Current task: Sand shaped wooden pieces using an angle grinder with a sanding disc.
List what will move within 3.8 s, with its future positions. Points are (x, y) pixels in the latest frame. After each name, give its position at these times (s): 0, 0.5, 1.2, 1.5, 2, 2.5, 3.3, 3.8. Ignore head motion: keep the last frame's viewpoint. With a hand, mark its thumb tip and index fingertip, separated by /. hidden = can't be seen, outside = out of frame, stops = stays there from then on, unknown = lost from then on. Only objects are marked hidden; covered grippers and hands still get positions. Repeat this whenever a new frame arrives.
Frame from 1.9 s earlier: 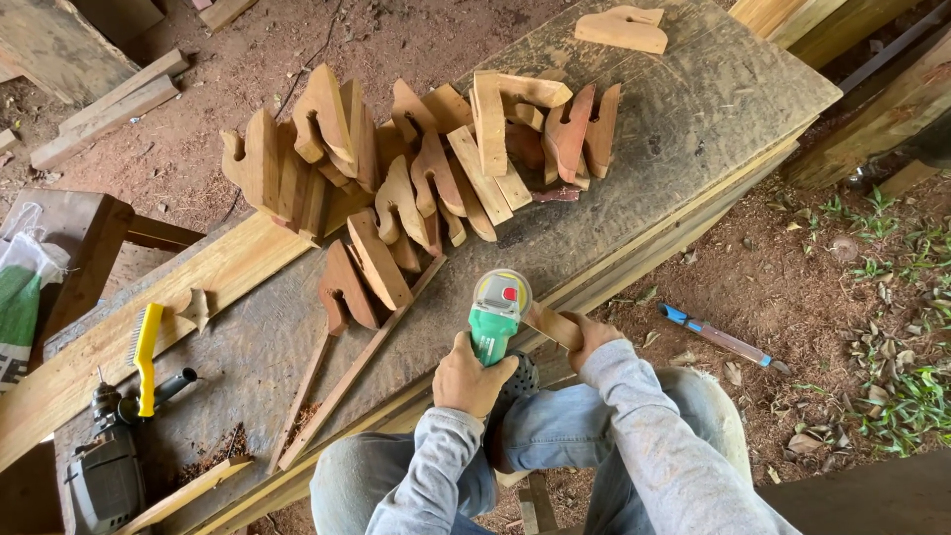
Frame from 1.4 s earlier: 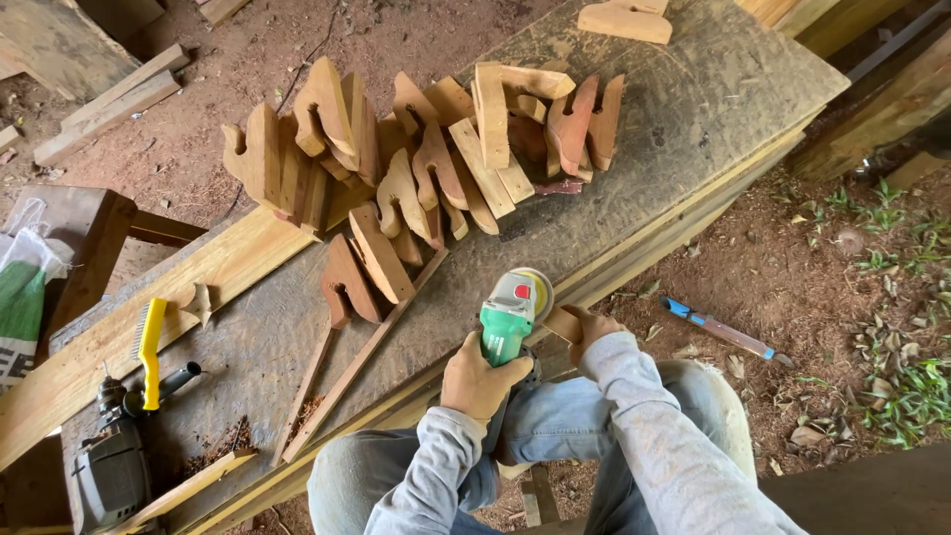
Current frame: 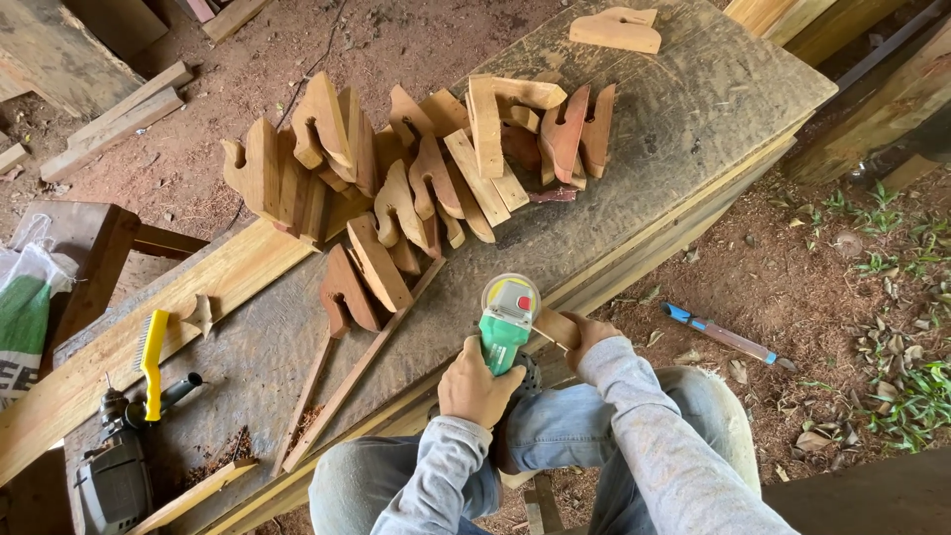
green angle grinder: (507, 322) (489, 314) (485, 314) (501, 318) (492, 314) (487, 312) (501, 315) (498, 315)
left hand: (520, 370)/(486, 350) (509, 359)/(473, 345) (508, 358)/(472, 348) (522, 367)/(482, 351) (515, 357)/(480, 349) (511, 350)/(481, 349) (524, 360)/(487, 350) (520, 363)/(480, 347)
right hand: (569, 354)/(563, 318) (567, 354)/(562, 318) (562, 353)/(559, 318) (562, 354)/(562, 321) (558, 353)/(558, 318) (556, 358)/(558, 320) (550, 355)/(554, 322) (562, 354)/(559, 319)

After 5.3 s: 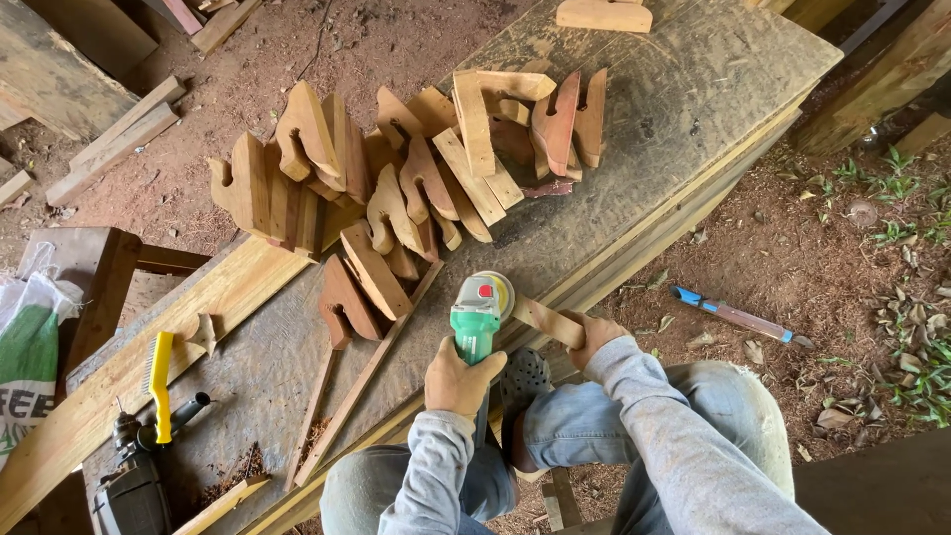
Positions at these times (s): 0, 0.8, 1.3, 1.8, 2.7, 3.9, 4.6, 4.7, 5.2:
green angle grinder: (477, 317) (518, 331) (504, 324) (526, 330) (503, 320) (503, 331) (527, 342) (522, 339) (503, 333)
shaped wooden piece: (548, 321) (562, 328) (555, 324) (565, 331) (553, 324) (556, 326) (565, 330) (561, 329) (555, 328)
left hand: (507, 359)/(471, 351) (533, 380)/(500, 370) (516, 371)/(479, 353) (539, 379)/(509, 365) (520, 367)/(483, 349) (518, 379)/(482, 365) (537, 392)/(500, 373) (533, 390)/(498, 374) (519, 381)/(484, 366)

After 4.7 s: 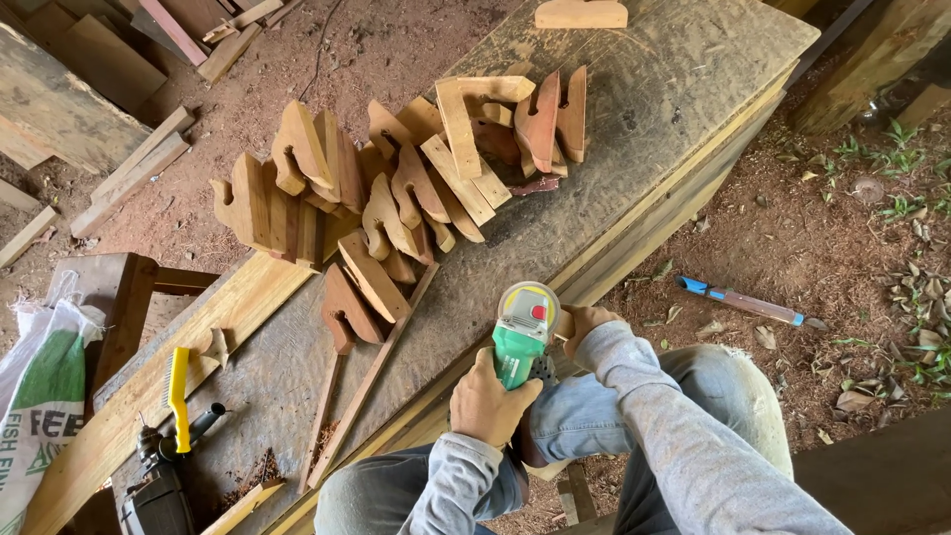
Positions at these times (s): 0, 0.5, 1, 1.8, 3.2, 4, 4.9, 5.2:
green angle grinder: (522, 333) (503, 328) (498, 326) (502, 328) (503, 326) (502, 327) (502, 316) (489, 310)
left hand: (534, 382)/(500, 369) (520, 374)/(486, 361) (515, 372)/(482, 361) (520, 373)/(482, 356) (520, 371)/(482, 355) (524, 374)/(484, 356) (519, 357)/(487, 347) (517, 348)/(484, 343)

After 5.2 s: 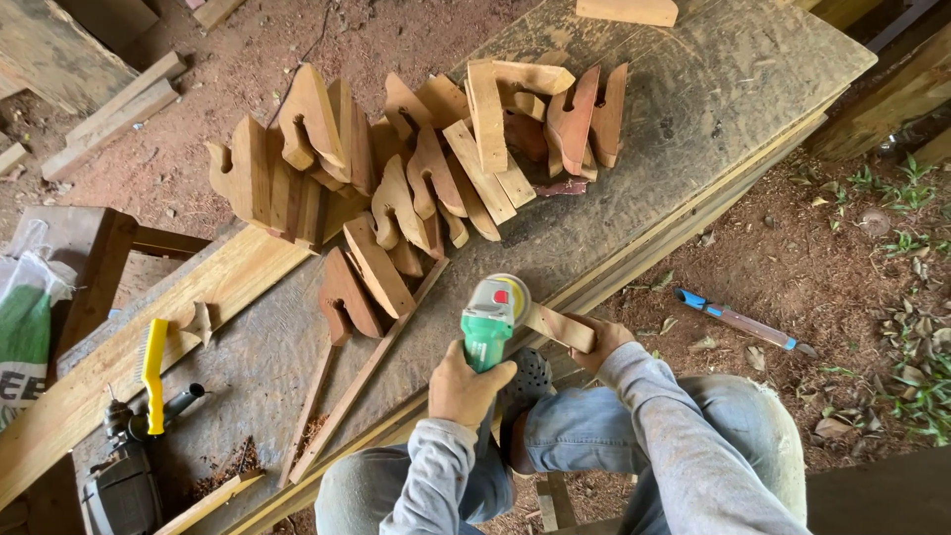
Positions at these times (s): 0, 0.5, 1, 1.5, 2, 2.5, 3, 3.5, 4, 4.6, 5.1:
green angle grinder: (489, 321) (440, 332) (409, 414) (424, 385) (503, 358) (519, 343) (499, 336) (492, 335) (514, 340) (494, 329) (423, 358)
shaped wooden piece: (560, 327) (586, 335) (600, 339) (566, 310) (576, 315) (580, 318) (582, 316) (577, 317) (583, 320) (579, 312) (596, 288)
left hand: (516, 366)/(479, 355) (486, 372)/(459, 367) (438, 495)/(428, 453) (457, 446)/(450, 415) (518, 415)/(489, 391) (533, 400)/(499, 375) (521, 388)/(489, 369) (512, 390)/(475, 363) (529, 393)/(492, 371) (513, 382)/(481, 361) (455, 403)/(445, 387)
right hand: (571, 354)/(567, 316) (619, 335)/(579, 323) (613, 386)/(594, 320) (602, 350)/(590, 318) (597, 335)/(582, 311) (596, 340)/(578, 304) (595, 341)/(580, 305) (596, 341)/(577, 306) (598, 337)/(578, 303) (595, 337)/(577, 302) (603, 338)/(597, 295)

